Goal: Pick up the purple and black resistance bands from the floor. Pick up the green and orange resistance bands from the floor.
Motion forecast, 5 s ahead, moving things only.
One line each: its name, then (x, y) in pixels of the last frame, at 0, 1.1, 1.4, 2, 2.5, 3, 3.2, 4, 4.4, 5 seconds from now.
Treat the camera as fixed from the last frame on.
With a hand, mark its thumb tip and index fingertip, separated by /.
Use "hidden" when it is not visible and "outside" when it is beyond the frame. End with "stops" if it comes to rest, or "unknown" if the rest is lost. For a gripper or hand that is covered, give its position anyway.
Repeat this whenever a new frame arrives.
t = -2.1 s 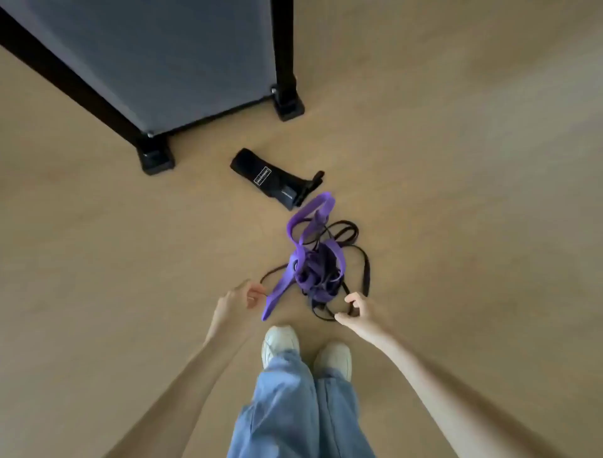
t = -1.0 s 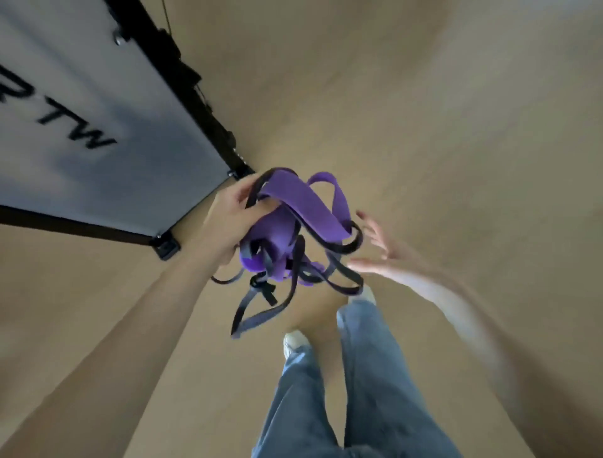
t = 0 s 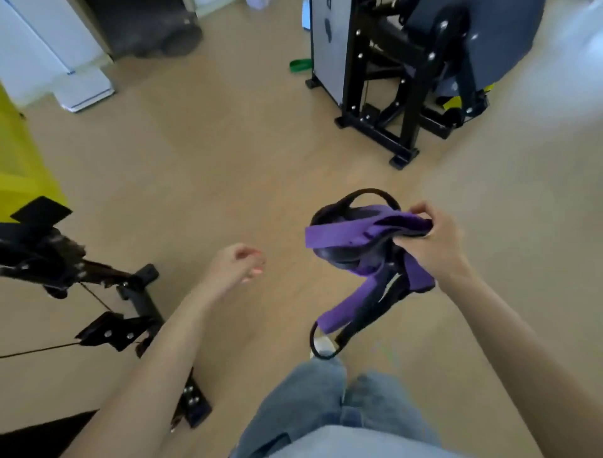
purple resistance band: (372, 246) outside outside outside outside (310, 22) (308, 39) (308, 35) outside outside
black resistance band: (367, 269) outside outside outside outside (313, 24) (310, 39) (312, 35) outside outside
green and orange resistance bands: (301, 65) (301, 65) (301, 65) (301, 65) (301, 65) (301, 65) (333, 71) (323, 70) outside outside
left hand: (260, 256)/(265, 254) outside outside outside outside (311, 22)/(312, 22) (310, 37)/(311, 37) (310, 33)/(310, 34) outside outside
right hand: (394, 237)/(405, 222) outside outside outside outside (316, 47)/(327, 54) (316, 62)/(327, 63) (316, 57)/(324, 58) outside outside

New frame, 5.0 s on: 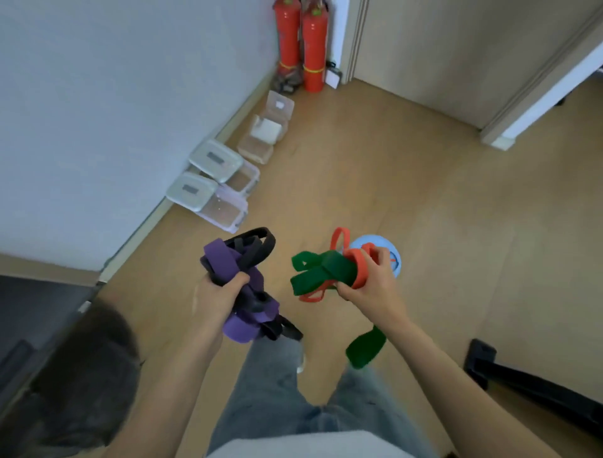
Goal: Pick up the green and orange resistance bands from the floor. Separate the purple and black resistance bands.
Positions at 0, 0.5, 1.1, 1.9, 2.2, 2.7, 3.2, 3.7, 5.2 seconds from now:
purple resistance band: (239, 288) (215, 143) (254, 164) (276, 200) (277, 194) (277, 180) (308, 187) (296, 178) (293, 208)
black resistance band: (253, 279) (227, 123) (263, 146) (281, 199) (285, 197) (291, 187) (315, 186) (296, 193) (296, 216)
green and orange resistance bands: (337, 272) (282, 131) (293, 143) (300, 173) stops
left hand: (252, 272)/(243, 272) (226, 123)/(218, 124) (263, 146)/(254, 149) (268, 204)/(264, 206) (272, 194)/(271, 191) (261, 160)/(263, 165) (287, 187)/(268, 170) (275, 164)/(271, 167) (278, 213)/(274, 215)
right hand: (335, 285)/(342, 256) (266, 111)/(267, 90) (286, 132)/(284, 125) (283, 175)/(278, 173) (285, 172)/(277, 172) (280, 177)/(271, 168) (292, 163)/(289, 165) (292, 150)/(285, 150) (291, 187)/(283, 179)

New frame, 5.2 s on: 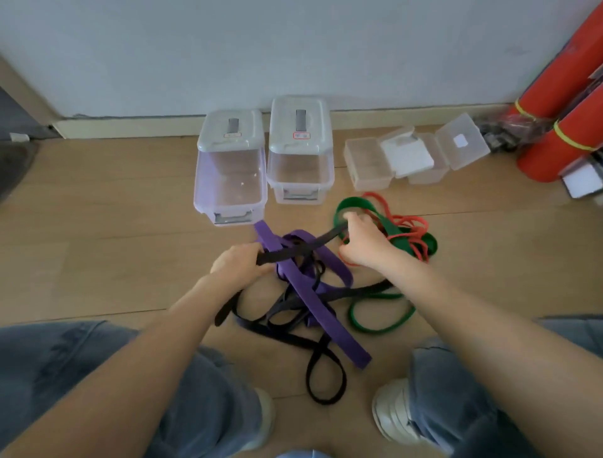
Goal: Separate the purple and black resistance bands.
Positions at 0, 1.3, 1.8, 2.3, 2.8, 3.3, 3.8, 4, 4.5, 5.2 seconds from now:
purple resistance band: (306, 283) (306, 319) (326, 335) (313, 311) (307, 356) (287, 351) stops
black resistance band: (292, 302) (302, 234) (316, 236) (301, 193) (348, 180) (346, 166) (313, 273) (317, 263) (299, 217) (323, 242)
left hand: (271, 261)/(262, 258) (313, 129)/(322, 133) (306, 181)/(296, 155) (254, 114)/(269, 104) (323, 184)/(324, 153) (298, 220)/(272, 169) (323, 182)/(325, 199) (315, 166)/(312, 163) (244, 145)/(245, 138) (308, 224)/(308, 224)
right hand: (340, 245)/(343, 218) (339, 158)/(331, 146) (325, 141)/(326, 135) (350, 170)/(356, 156) (333, 108)/(340, 117) (380, 80)/(382, 91) (316, 228)/(319, 170) (318, 193)/(315, 188) (380, 151)/(384, 141) (322, 181)/(327, 188)

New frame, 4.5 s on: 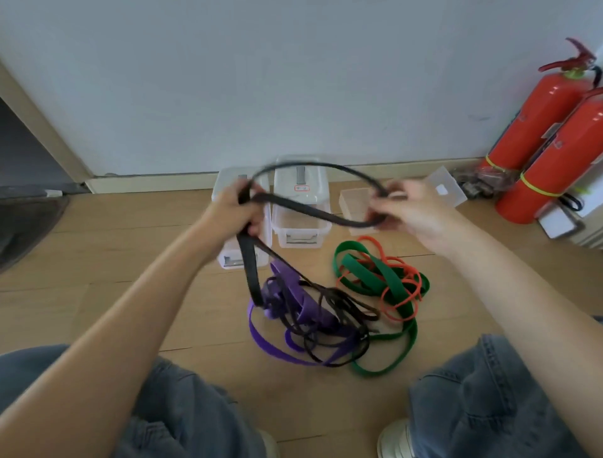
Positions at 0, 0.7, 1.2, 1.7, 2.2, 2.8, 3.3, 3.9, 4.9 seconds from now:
purple resistance band: (297, 316) (297, 316) (282, 320) (276, 336) (276, 336) (264, 298) (318, 288) (298, 250) (298, 229)
black resistance band: (301, 255) (320, 275) (298, 258) (329, 279) (310, 301) (311, 313) (345, 283) (328, 316) (323, 327)
left hand: (258, 201)/(260, 196) (308, 261)/(309, 262) (304, 166)/(293, 189) (286, 298)/(282, 306) (289, 228)/(292, 213) (329, 235)/(334, 229) (278, 285)/(289, 278) (293, 226)/(313, 218) (296, 235)/(296, 217)
right hand: (362, 204)/(365, 196) (318, 227)/(322, 232) (324, 242)/(328, 187) (340, 188)/(341, 196) (311, 245)/(302, 248) (316, 274)/(310, 230) (345, 192)/(355, 211) (324, 248)/(319, 241) (327, 277)/(313, 220)

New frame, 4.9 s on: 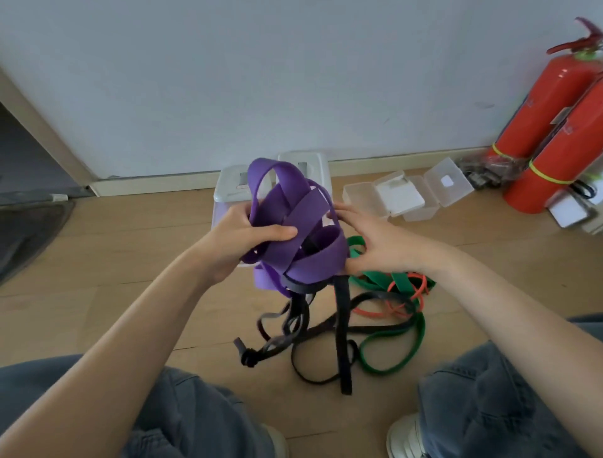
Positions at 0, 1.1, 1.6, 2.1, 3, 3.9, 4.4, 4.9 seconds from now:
purple resistance band: (294, 227) (306, 239) (314, 251) (269, 256) (287, 273) (290, 245) (262, 217) (283, 251)
black resistance band: (325, 326) (342, 313) (334, 304) (320, 336) (324, 341) (325, 339) (321, 340) (327, 320)
left hand: (296, 232)/(296, 214) (252, 231)/(256, 241) (307, 265)/(311, 254) (291, 232)/(281, 208) (305, 244)/(308, 222) (294, 199)/(295, 170) (276, 151)/(273, 122) (276, 192)/(269, 164)
right hand: (330, 274)/(314, 216) (352, 211)/(364, 222) (327, 185)/(324, 190) (338, 223)/(342, 190) (319, 249)/(303, 209) (345, 241)/(342, 202) (299, 246)/(290, 221) (357, 239)/(361, 217)

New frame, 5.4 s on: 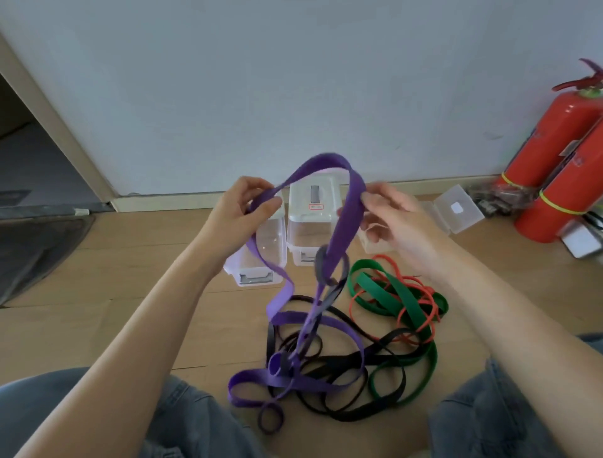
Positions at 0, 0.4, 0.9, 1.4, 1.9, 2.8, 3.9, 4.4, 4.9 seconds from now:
purple resistance band: (316, 274) (320, 283) (305, 299) (308, 331) (323, 285) (321, 293) (337, 278) (322, 277) (334, 300)
left hand: (282, 197)/(276, 185) (340, 250)/(351, 240) (309, 241)/(309, 234) (314, 281)/(316, 268) (310, 297)/(307, 302) (312, 285)/(318, 277) (299, 278)/(300, 276) (312, 262)/(310, 254) (319, 239)/(326, 224)
right hand: (351, 204)/(344, 208) (351, 179)/(341, 186) (344, 270)/(326, 213) (324, 290)/(326, 241) (360, 204)/(361, 197) (336, 242)/(338, 223) (361, 217)/(360, 207) (337, 236)/(336, 225) (325, 282)/(325, 258)

